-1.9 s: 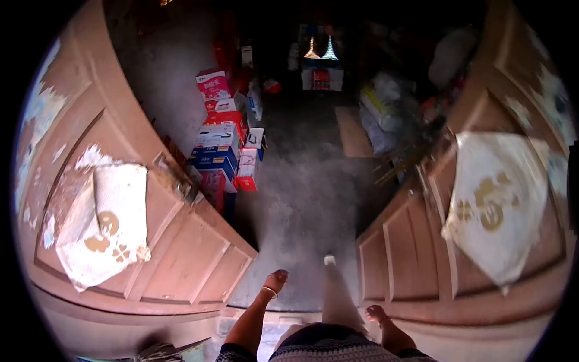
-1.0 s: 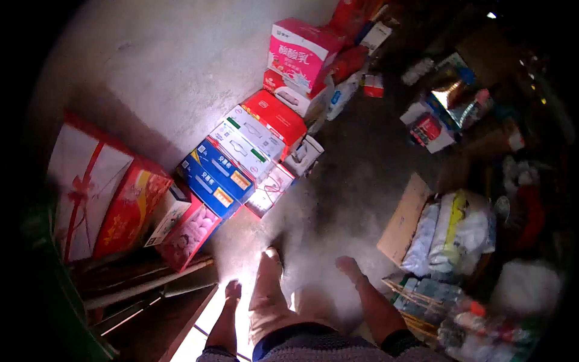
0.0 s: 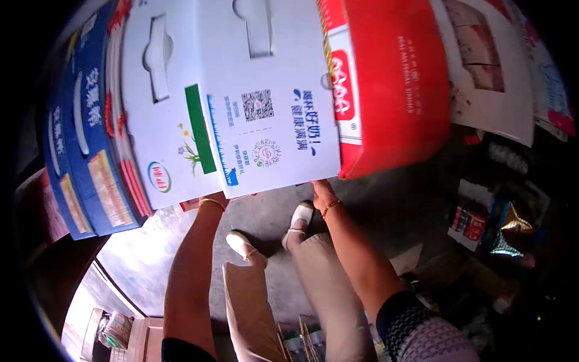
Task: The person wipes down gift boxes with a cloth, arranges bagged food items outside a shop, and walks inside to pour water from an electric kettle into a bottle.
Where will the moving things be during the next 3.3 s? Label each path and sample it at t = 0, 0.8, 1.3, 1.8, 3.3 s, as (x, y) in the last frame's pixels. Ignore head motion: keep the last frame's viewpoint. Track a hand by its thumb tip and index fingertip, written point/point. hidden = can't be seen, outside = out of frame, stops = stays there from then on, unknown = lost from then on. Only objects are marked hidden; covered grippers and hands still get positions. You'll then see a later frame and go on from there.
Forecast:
white and red gift bag with red cord handles: (192, 205) (229, 200) (206, 322) outside (71, 337)
blue gift bag with beige ribbon handles: hidden hidden (317, 186) (242, 328) hidden
left hand: (225, 181)/(222, 167) (239, 221)/(235, 227) (229, 347)/(235, 352) outside unknown
right hand: (305, 176)/(312, 170) (323, 165)/(327, 153) (344, 201)/(355, 197) (254, 339)/(265, 325) unknown

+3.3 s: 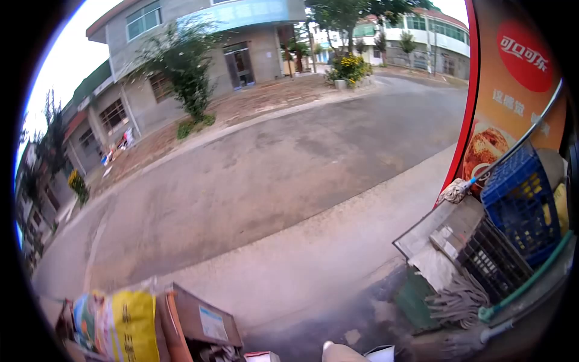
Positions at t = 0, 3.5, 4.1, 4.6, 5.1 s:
white and red gift bag with red cord handles: (261, 357) (458, 130) (476, 123) (493, 123) (510, 124)
blue gift bag with beige ribbon handles: (380, 354) (490, 129) (507, 125) (510, 131) (512, 137)
left hand: (262, 347)/(264, 350) (456, 127)/(455, 128) (476, 120)/(474, 120) unknown
right hand: (385, 357)/(385, 360) (497, 127)/(496, 128) (512, 119)/(511, 119) unknown

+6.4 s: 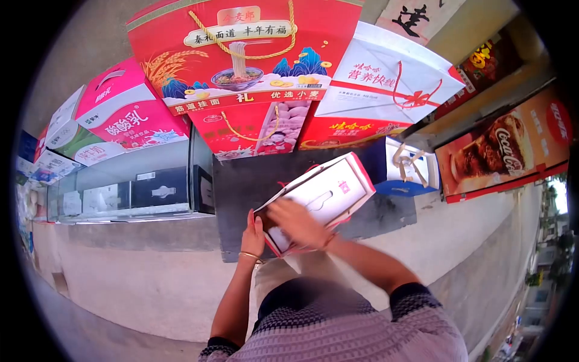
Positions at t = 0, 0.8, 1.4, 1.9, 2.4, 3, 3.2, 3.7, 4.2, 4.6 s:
brown cloth: (270, 215) (317, 179) (296, 213) (339, 196) (315, 208) (305, 222) (311, 199) (324, 191) (335, 181) (322, 164)
left hand: (257, 217)/(249, 208) (260, 216)/(250, 207) (262, 213)/(251, 200) (315, 204)/(307, 202) (312, 196)/(303, 199) (269, 222)/(272, 217) (273, 197)/(267, 185) (280, 200)/(274, 203) (280, 203)/(276, 204) (256, 215)/(255, 211)
right hand: (283, 225)/(274, 212) (319, 187)/(317, 176) (302, 235)/(304, 218) (342, 203)/(344, 194) (314, 220)/(315, 212) (279, 229)/(274, 218) (311, 196)/(309, 183) (334, 164)/(329, 160) (347, 160)/(345, 158) (325, 159)/(322, 147)

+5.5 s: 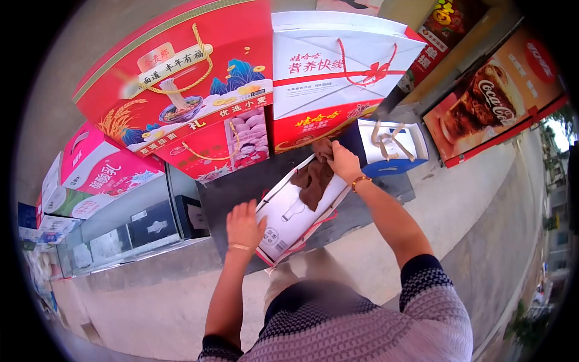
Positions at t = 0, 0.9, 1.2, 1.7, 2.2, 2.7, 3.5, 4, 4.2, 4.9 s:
brown cloth: (314, 176) (282, 242) (341, 197) (272, 220) (274, 226) (316, 212) (292, 251) (309, 233) (320, 220) (298, 238)
left hand: (260, 212)/(255, 209) (272, 270)/(270, 268) (272, 265)/(270, 265) (277, 267)/(276, 265) (278, 267)/(275, 266) (295, 258)/(291, 244) (302, 221)/(297, 220) (299, 217)/(295, 218) (304, 219)/(297, 222) (303, 220)/(299, 222)
right hand: (329, 160)/(335, 150) (280, 272)/(272, 263) (347, 208)/(343, 208) (267, 248)/(257, 241) (271, 254)/(264, 251) (324, 211)/(320, 202) (278, 256)/(292, 240) (293, 241)/(309, 225) (316, 217)/(324, 208) (291, 240)/(291, 233)

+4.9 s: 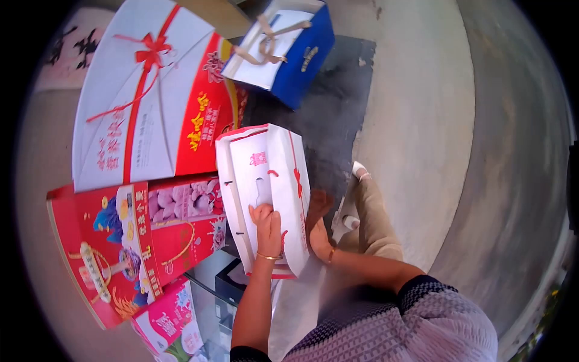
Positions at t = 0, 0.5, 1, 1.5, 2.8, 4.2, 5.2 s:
brown cloth: (317, 208) (332, 187) (225, 100) (187, 140) (272, 266) (274, 146) (267, 308)
white and red gift bag with red cord handles: (265, 197) (265, 202) (246, 206) (230, 216) (266, 232) (248, 181) (253, 262)
left hand: (276, 213)/(280, 216) (234, 233)/(223, 232) (281, 183)/(268, 178) (253, 213)/(251, 218) (295, 215)/(300, 223) (222, 235)/(233, 243) (268, 307)/(259, 296)
right hand: (311, 218)/(307, 210) (334, 161)/(317, 175) (214, 76)/(213, 97) (171, 136)/(180, 141) (267, 257)/(271, 260) (279, 152)/(277, 154) (266, 278)/(256, 280)

